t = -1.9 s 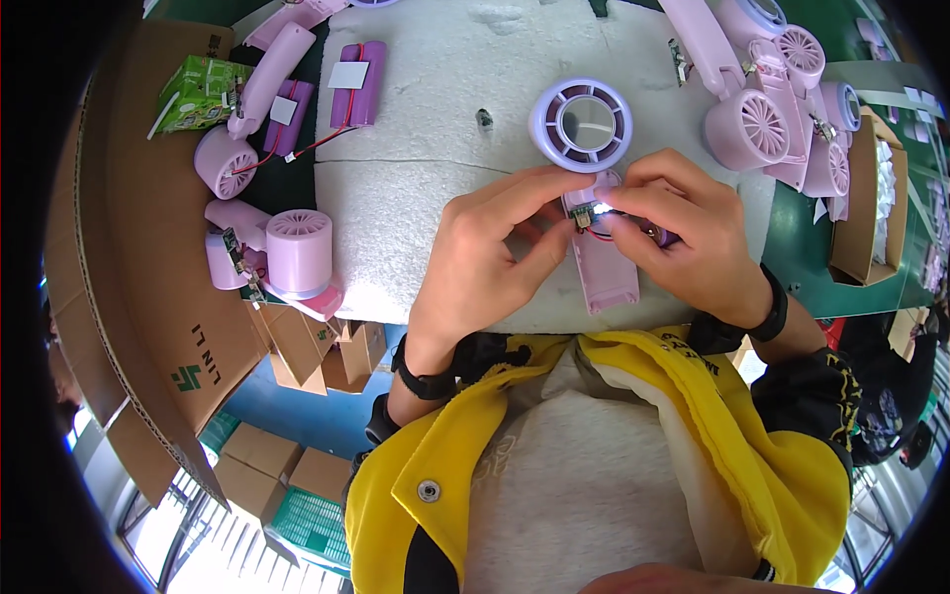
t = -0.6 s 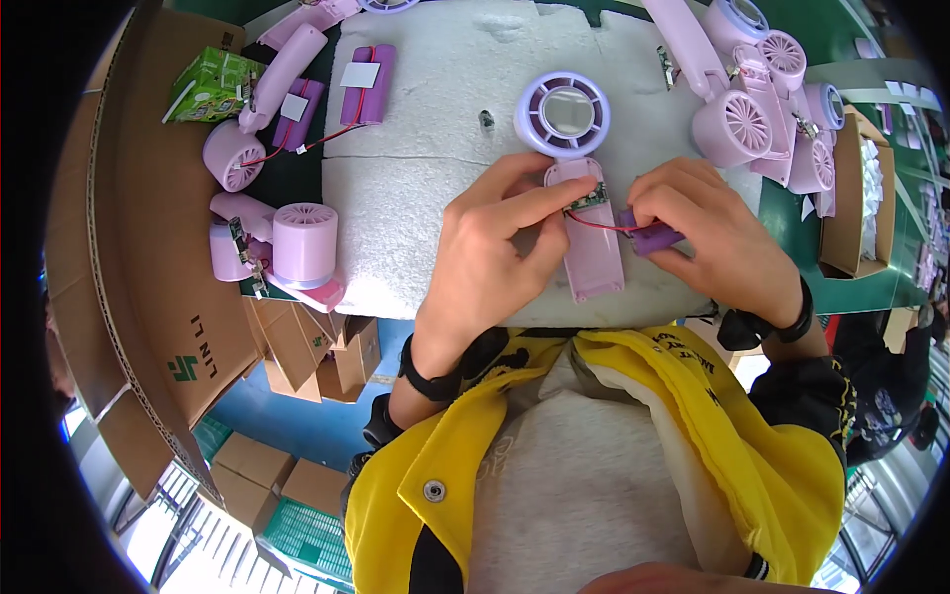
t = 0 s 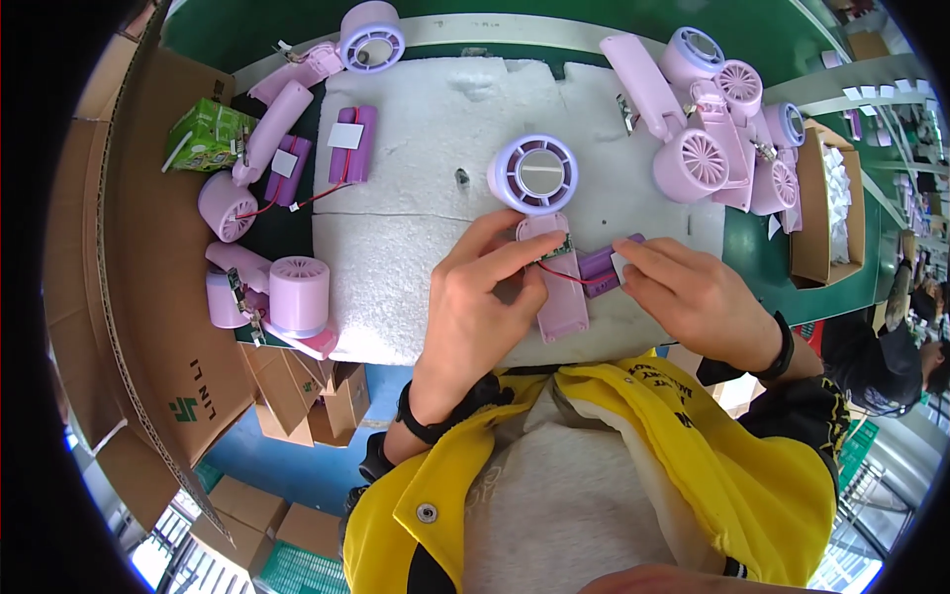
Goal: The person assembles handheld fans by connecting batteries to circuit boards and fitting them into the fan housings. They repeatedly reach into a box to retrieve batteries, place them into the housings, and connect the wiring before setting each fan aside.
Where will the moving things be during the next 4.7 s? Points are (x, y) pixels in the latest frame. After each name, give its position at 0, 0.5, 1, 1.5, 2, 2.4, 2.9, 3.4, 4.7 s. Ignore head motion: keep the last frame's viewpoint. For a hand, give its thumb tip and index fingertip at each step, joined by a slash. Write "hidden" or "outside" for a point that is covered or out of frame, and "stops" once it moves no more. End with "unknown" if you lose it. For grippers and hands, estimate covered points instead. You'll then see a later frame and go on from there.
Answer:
purple battery pack: (612, 264) (604, 264) (605, 264) (617, 261) (629, 282) (620, 310) (597, 316) (562, 307) (548, 290)
white adhesive backing paper: (620, 267) (612, 262) (615, 258) (851, 195) hidden hidden hidden hidden hidden
left hand: (527, 272)/(555, 236) (523, 272)/(550, 233) (521, 270)/(547, 234) (527, 267)/(550, 229) (530, 263)/(551, 222) (532, 269)/(555, 226) (541, 269)/(559, 227) (540, 269)/(564, 228) (550, 291)/(566, 231)
right hand: (642, 292)/(639, 275) (634, 287)/(633, 278) (631, 281)/(631, 270) (849, 188)/(850, 182) (620, 301)/(594, 257) (650, 360)/(584, 258) (619, 359)/(582, 275) (586, 343)/(566, 279) (577, 332)/(569, 270)

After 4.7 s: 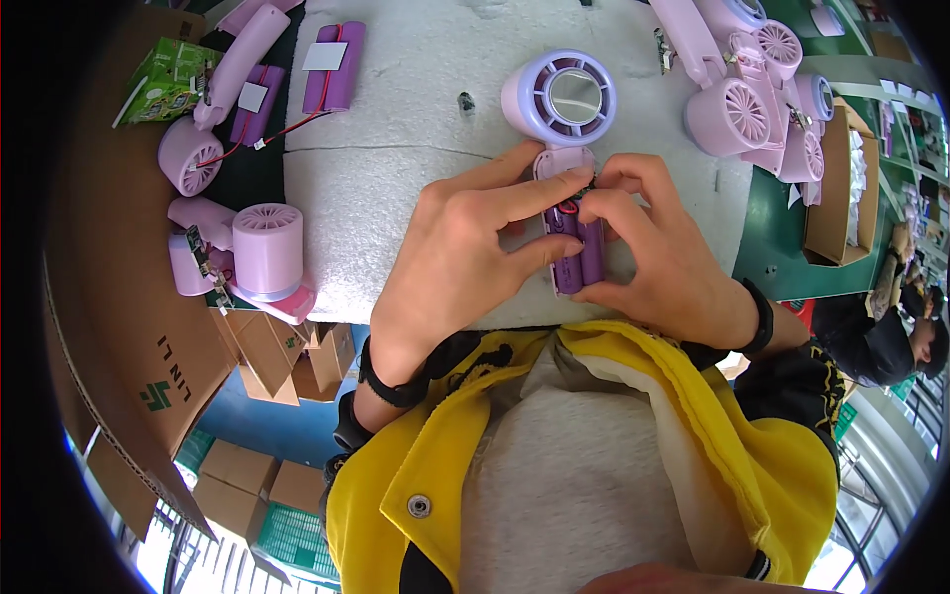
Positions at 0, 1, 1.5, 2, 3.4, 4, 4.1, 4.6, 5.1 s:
pink fan housing with lavender head: (564, 154) (567, 168) outside outside hidden hidden hidden hidden hidden
purple battery pack: (574, 247) (556, 270) outside outside hidden hidden hidden hidden hidden
pink fan housing with lavender head: (711, 77) (711, 77) (704, 67) (685, 71) (576, 142) (585, 151) stops
purple battery pack: (334, 67) (334, 67) (334, 67) (334, 67) (698, 208) (617, 242) (615, 242) (611, 245) (637, 235)
left hand: (558, 243)/(582, 176) (577, 250)/(595, 177) (508, 170)/(397, 97) (435, 144)/(348, 92) (547, 205)/(559, 167) (553, 220)/(564, 195) (554, 222)/(566, 193) (530, 224)/(561, 195) (546, 225)/(561, 201)
right hand: (584, 287)/(582, 220) (606, 283)/(590, 235) (656, 46)/outside (675, 79)/(692, 22) (641, 209)/(669, 196) (585, 212)/(605, 212) (585, 214)/(604, 212) (584, 216)/(598, 216) (591, 222)/(602, 205)

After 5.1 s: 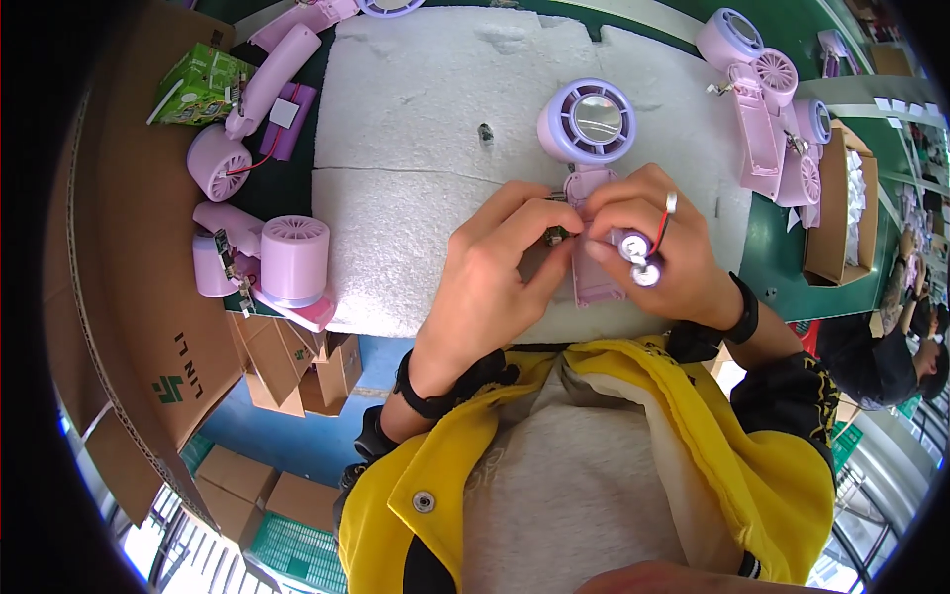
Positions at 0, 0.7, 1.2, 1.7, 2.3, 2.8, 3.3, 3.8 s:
purple battery pack: (637, 257) (667, 252) (651, 255) (657, 252) (654, 258) (657, 248) stops
left hand: (552, 247)/(567, 225) (572, 257)/(566, 232) (571, 245)/(566, 233) (570, 246)/(566, 231) (566, 251)/(571, 232) (573, 249)/(569, 232) (569, 256)/(573, 239) (561, 255)/(577, 229)
right hand: (594, 245)/(604, 229) (616, 254)/(614, 238) (601, 249)/(601, 235) (601, 250)/(603, 234) (601, 253)/(605, 243) (608, 246)/(609, 238) (606, 261)/(602, 261) (605, 250)/(600, 240)

